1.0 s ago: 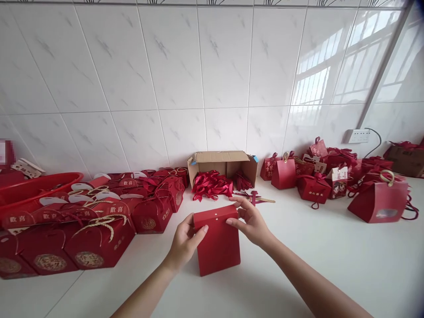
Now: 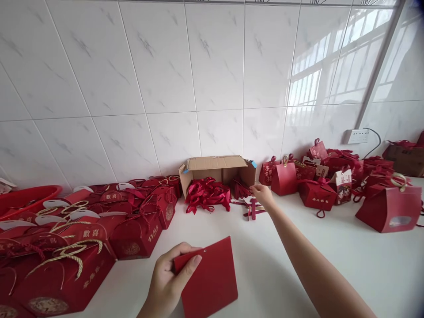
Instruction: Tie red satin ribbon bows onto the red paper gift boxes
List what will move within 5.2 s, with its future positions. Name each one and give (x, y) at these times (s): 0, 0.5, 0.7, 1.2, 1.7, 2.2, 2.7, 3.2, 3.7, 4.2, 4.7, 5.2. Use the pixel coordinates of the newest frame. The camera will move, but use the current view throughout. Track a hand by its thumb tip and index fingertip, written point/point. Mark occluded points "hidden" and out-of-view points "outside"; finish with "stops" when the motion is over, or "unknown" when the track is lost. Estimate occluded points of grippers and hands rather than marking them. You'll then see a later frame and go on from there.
plain red paper gift box: (209, 278) (190, 258) (189, 259) (204, 240) (194, 241) (194, 241) (194, 241) (194, 241) (194, 241) (203, 240) (217, 268) (217, 273)
dark red ribbon strap: (240, 203) (240, 203) (237, 207) (232, 195) (221, 215) (205, 227) (203, 275) (181, 270) (210, 269) (211, 253) (204, 270) (207, 276)
left hand: (200, 255)/(201, 260) (182, 247)/(181, 240) (180, 244)/(178, 238) (195, 223)/(195, 216) (222, 211)/(221, 214) (216, 235)/(219, 226) (222, 231)/(220, 215) (216, 227)/(221, 231) (222, 220)/(222, 235) (198, 225)/(181, 199) (209, 238)/(212, 234) (211, 239)/(212, 243)
right hand: (249, 185)/(248, 189) (239, 205)/(235, 200) (238, 206)/(235, 199) (238, 178)/(234, 177) (229, 208)/(222, 201) (230, 218)/(230, 220) (225, 227)/(218, 221) (229, 226)/(226, 235) (232, 232)/(221, 250) (227, 226)/(225, 229) (224, 241)/(222, 244) (227, 240)/(224, 243)

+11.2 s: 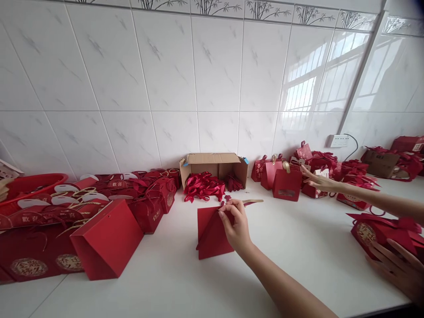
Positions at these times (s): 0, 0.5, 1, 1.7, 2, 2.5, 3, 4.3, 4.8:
plain red paper gift box: (213, 232) (214, 230) (215, 218) (218, 194) (215, 197) (228, 187) (211, 197) (221, 197) (221, 193)
dark red ribbon strap: (208, 230) (209, 228) (211, 221) (211, 211) (212, 207) (212, 201) (193, 192) (208, 202) (209, 200)
right hand: (223, 212)/(220, 214) (223, 211)/(220, 213) (228, 209)/(228, 202) (230, 188)/(235, 177) (220, 186)/(230, 178) (237, 171)/(245, 171) (214, 197)/(222, 196) (222, 192)/(227, 190) (225, 194)/(227, 193)

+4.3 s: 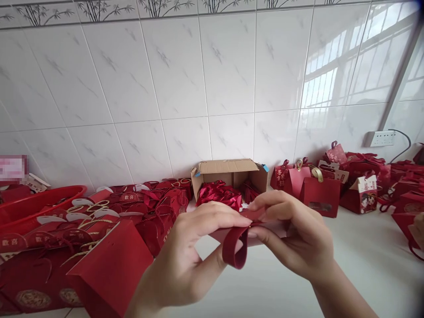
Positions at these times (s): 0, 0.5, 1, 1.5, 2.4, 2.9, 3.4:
plain red paper gift box: (248, 230) (249, 225) (254, 229) (252, 240) (339, 214) (354, 214) (354, 214)
plain red paper gift box: (109, 272) (109, 272) (109, 272) (109, 272) (109, 272) (143, 268) (189, 262)
left hand: (235, 245)/(254, 228) (241, 255)/(259, 229) (242, 233)/(258, 244) (239, 232)/(259, 239) (182, 196)/(161, 166) unknown
right hand: (254, 228)/(264, 229) (260, 237)/(270, 243) (259, 236)/(251, 219) (257, 232)/(245, 228) (341, 186)/(343, 190) unknown

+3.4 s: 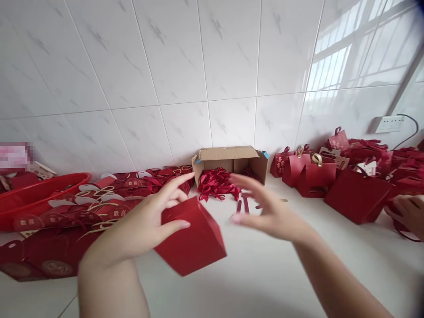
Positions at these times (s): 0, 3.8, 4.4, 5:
plain red paper gift box: (191, 236) (185, 212) (228, 219) (228, 219)
gold ribbon strap: (282, 200) (280, 198) (272, 232) (263, 245)
left hand: (198, 216)/(198, 175) (186, 175)/(184, 179) (229, 194)/(230, 190) (238, 217)/(251, 211)
right hand: (236, 217)/(233, 177) (256, 196)/(258, 196) (258, 208)/(257, 203) (248, 223)/(250, 209)

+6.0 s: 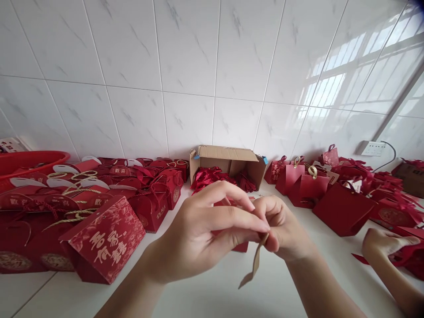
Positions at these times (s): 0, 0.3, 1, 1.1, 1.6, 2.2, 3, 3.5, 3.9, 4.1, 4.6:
plain red paper gift box: (240, 242) (240, 242) (240, 242) (240, 242) (233, 223) (249, 211) (246, 223) (250, 221) (256, 210) (260, 219) (247, 236)
gold ribbon strap: (256, 261) (264, 268) (252, 261) (248, 240) (311, 254) (252, 223) (244, 227) (244, 225) (246, 198) (237, 197) (229, 224)
left hand: (255, 233)/(270, 236) (258, 244)/(275, 255) (251, 222)/(256, 227) (249, 215)/(254, 215) (230, 204)/(219, 200) (236, 185)/(214, 156) (237, 193)/(236, 196) (245, 204)/(245, 203) (249, 209)/(239, 185) (227, 207)/(223, 204) (230, 207)/(224, 186)
right hand: (277, 250)/(264, 238) (275, 262)/(280, 260) (261, 246)/(261, 228) (262, 237)/(266, 228) (348, 215)/(342, 211) (267, 204)/(273, 202) (253, 201)/(252, 202) (258, 198)/(269, 177) (268, 188)/(281, 189) (266, 195)/(279, 193) (253, 237)/(264, 237)

